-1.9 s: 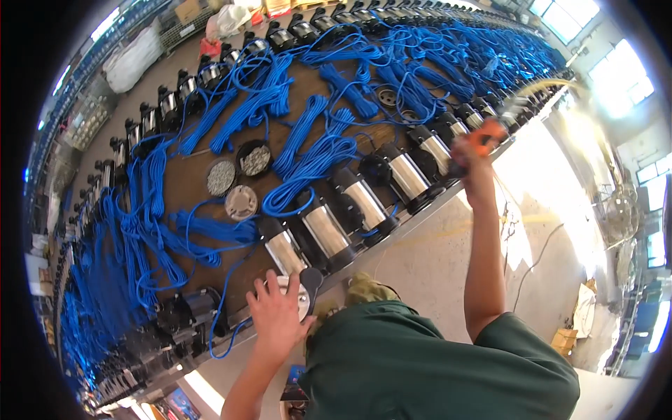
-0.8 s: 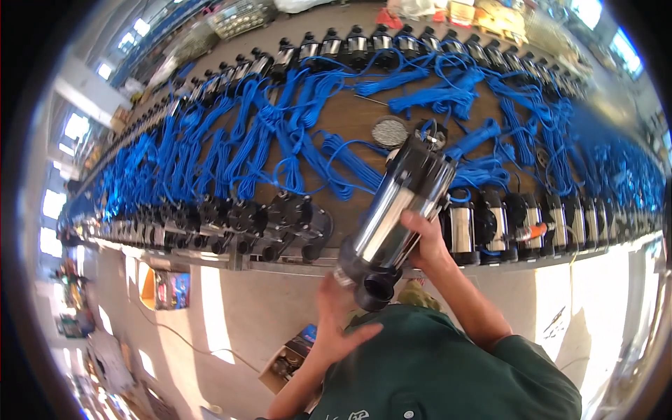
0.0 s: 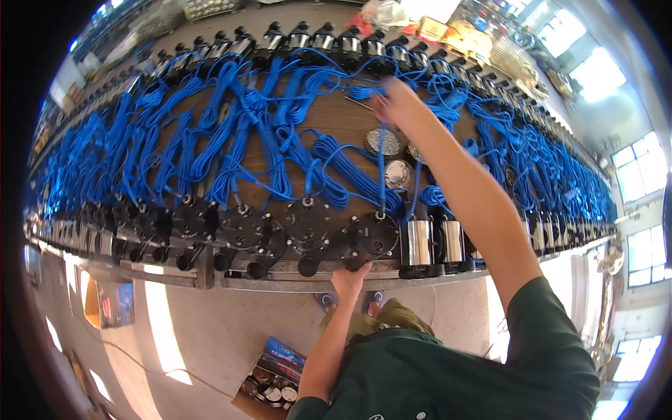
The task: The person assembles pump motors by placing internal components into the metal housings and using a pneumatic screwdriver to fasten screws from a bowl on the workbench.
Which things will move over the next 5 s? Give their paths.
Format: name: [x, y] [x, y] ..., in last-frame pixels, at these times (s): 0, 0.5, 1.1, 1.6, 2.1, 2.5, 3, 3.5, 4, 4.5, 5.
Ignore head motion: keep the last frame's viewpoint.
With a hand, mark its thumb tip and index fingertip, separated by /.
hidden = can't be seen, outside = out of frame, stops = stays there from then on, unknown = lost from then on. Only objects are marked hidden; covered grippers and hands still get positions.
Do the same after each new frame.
steel and black pump with blue cable: [418, 243] [418, 243] [418, 243] [418, 243] [433, 260] [462, 282] [451, 278] stops
round bowl of small silver screws: [382, 141] [382, 141] [382, 141] [382, 141] [382, 141] [382, 141] [382, 141] [369, 145] [379, 135] [496, 187] [502, 192]
black bowl of bolts: [416, 151] [416, 151] [416, 151] [416, 151] [416, 151] [416, 151] [416, 151] [416, 151] [435, 146] [518, 187] [522, 189]
black round pump cover plate: hidden hidden [439, 230] [472, 191] stops
left hand: [365, 266]/[353, 272] [361, 259]/[354, 267] [369, 294]/[367, 294] [372, 285]/[371, 286] [375, 248]/[386, 253] [389, 265]/[392, 268] [404, 237]/[401, 236] [356, 154]/[349, 157] [357, 133]/[351, 135] [480, 179]/[475, 182] [495, 165]/[488, 163]
right hand: [366, 99]/[361, 106] [346, 103]/[354, 120] [445, 233]/[448, 227] [448, 249]/[457, 228] [445, 276]/[448, 265] [491, 267]/[486, 268] [468, 264]/[464, 265] [445, 181]/[452, 174] [448, 155]/[446, 155] [527, 189]/[525, 196] [537, 187]/[537, 189]

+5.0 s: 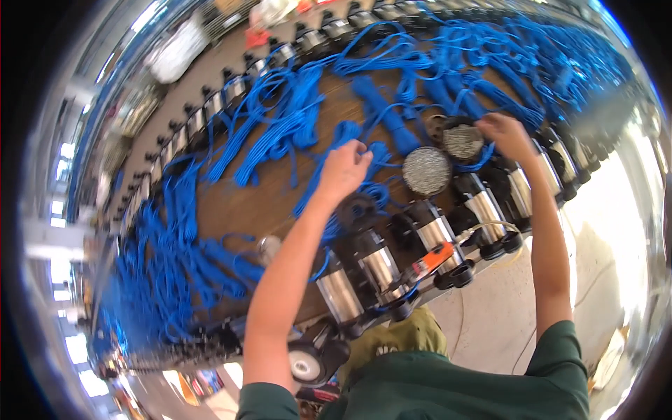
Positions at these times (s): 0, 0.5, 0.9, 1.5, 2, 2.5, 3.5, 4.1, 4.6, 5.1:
round steel strainer cap: [270, 250] [276, 247] [258, 218] [337, 179] stops
round steel strainer cap: hidden hidden [288, 248] [281, 250] [309, 204] [382, 199] stops
black round pump cover plate: [358, 211] [358, 211] [361, 206] [370, 217] [418, 270] [301, 367] stops
left hand: [368, 156]/[361, 155] [268, 248]/[263, 237] [250, 223]/[249, 221] [278, 223]/[273, 217] [296, 210]/[288, 218] [272, 368]/[262, 357] [322, 386]/[276, 362] [322, 382]/[277, 358] [312, 390]/[266, 367] [345, 405]/[338, 393]
right hand: [486, 127]/[490, 126] [320, 245]/[319, 234] [364, 202]/[371, 193] [360, 225]/[369, 217] [453, 256]/[427, 253] [328, 387]/[309, 379] [324, 381]/[298, 355] [328, 377]/[299, 348] [360, 305]/[354, 279] [450, 135]/[450, 131]

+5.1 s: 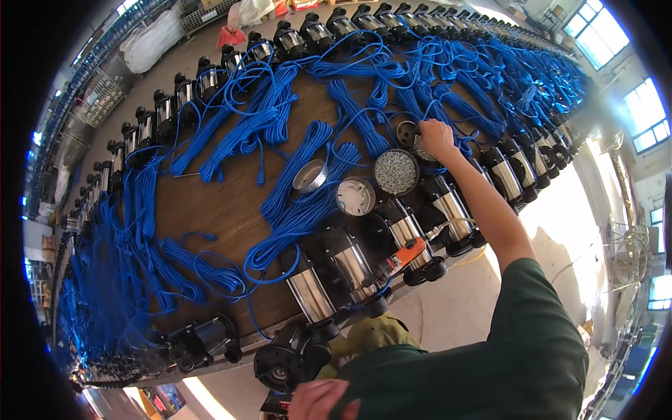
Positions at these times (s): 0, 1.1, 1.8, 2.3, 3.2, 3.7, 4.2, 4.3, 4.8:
orange pneumatic screwdriver: [406, 254] [406, 254] [457, 257] [398, 415] outside outside [322, 419] outside [296, 367]
handful of small bolts: hidden [373, 287] [335, 362] [294, 378] [261, 379] [253, 369] [250, 368] [255, 367] hidden
left hand: [351, 399]/[341, 386] [359, 265]/[380, 263] [329, 334]/[341, 329] [282, 375]/[296, 371] [248, 374]/[262, 379] [239, 364]/[251, 363] [236, 360]/[249, 362] [240, 358]/[254, 363] [272, 338]/[275, 342]
right hand: [423, 139]/[423, 136] [416, 257]/[412, 265] [439, 241]/[429, 243] [362, 401]/[357, 369] outside/[265, 402] [265, 416]/[253, 387] [264, 405]/[261, 388] [273, 414]/[269, 397] [270, 361]/[262, 350]

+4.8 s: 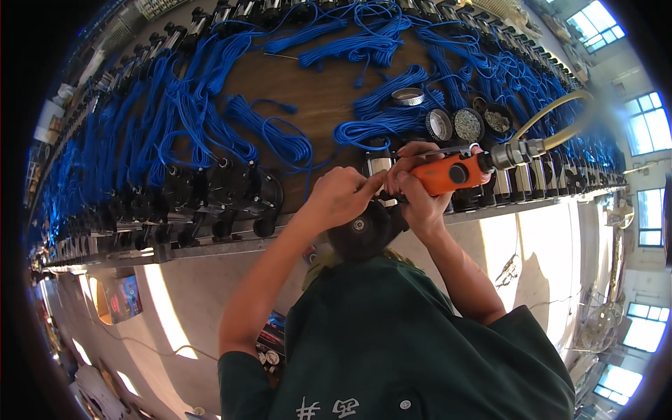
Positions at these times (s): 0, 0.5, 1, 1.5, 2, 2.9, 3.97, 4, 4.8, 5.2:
orange pneumatic screwdriver: [445, 173] [420, 173] [419, 172] [438, 227] [434, 238] [434, 238] [420, 236] [417, 236] [410, 232] [414, 225]
handful of small bolts: hidden hidden hidden [310, 264] [314, 270] [351, 247] [328, 250] [329, 250] [333, 252] [336, 238]
left hand: [382, 176]/[365, 195] [343, 239]/[334, 241] [343, 237]/[334, 238] [298, 257]/[308, 247] [307, 256]/[318, 262] [350, 249]/[355, 241] [316, 243]/[326, 236] [317, 243]/[328, 235] [321, 237]/[337, 231] [327, 235]/[339, 230]
right hand: [403, 175]/[404, 159] [372, 184]/[375, 168] [376, 182]/[376, 164] [380, 234]/[383, 199] [382, 249]/[374, 215] [382, 245]/[384, 217] [364, 244]/[362, 218] [362, 246]/[360, 218] [362, 243]/[360, 212] [361, 232]/[360, 202]

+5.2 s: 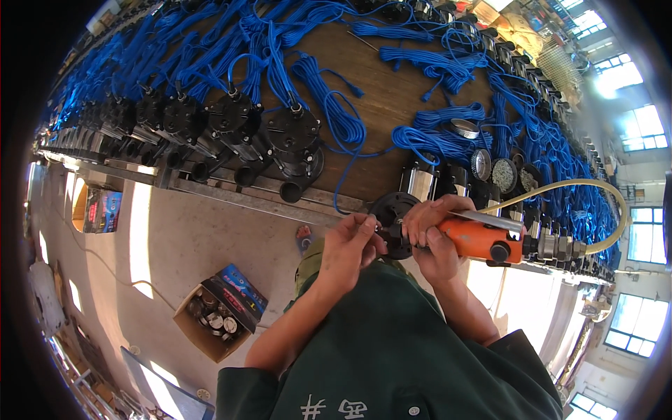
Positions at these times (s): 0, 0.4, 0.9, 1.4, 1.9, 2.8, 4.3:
orange pneumatic screwdriver: [478, 238] [450, 215] [449, 217] [501, 232] [519, 248] [491, 244] [488, 191]
handful of small bolts: [375, 229] [349, 225] [351, 226] [389, 226] [428, 233] hidden hidden
left hand: [369, 222]/[379, 222] [361, 224]/[361, 208] [345, 217]/[354, 212] [377, 224]/[381, 210] [422, 234]/[436, 227] [357, 198]/[366, 204] [397, 194]/[402, 196]
right hand: [430, 228]/[437, 201] [402, 212]/[410, 191] [400, 214]/[406, 189] [452, 222]/[467, 195] [482, 235]/[494, 215] [452, 232]/[460, 217] [442, 184]/[456, 167]

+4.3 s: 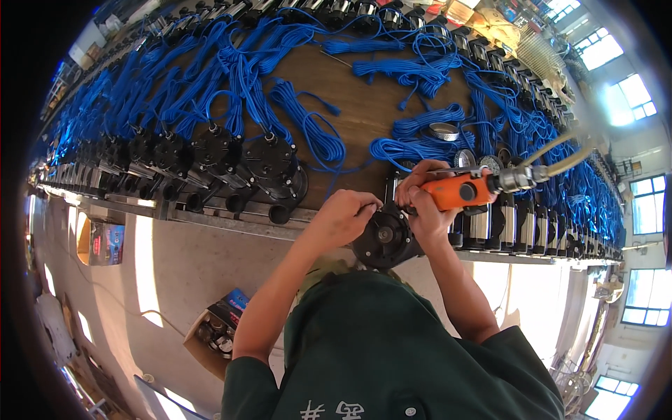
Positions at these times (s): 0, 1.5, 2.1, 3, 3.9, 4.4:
orange pneumatic screwdriver: [458, 191] [503, 232] [480, 284] [519, 326] [530, 276] [516, 274]
round steel strainer cap: [443, 131] [443, 131] [443, 131] [443, 131] [468, 154] [393, 231]
left hand: [374, 206]/[380, 207] [371, 223]/[379, 227] [398, 283]/[403, 261] [384, 267]/[377, 254] [455, 155]/[456, 133] [384, 247]/[375, 204]
right hand: [411, 191]/[422, 172] [465, 225]/[463, 196] [442, 272]/[456, 253] [487, 293]/[511, 271] [517, 264]/[522, 257] [498, 267]/[502, 256]

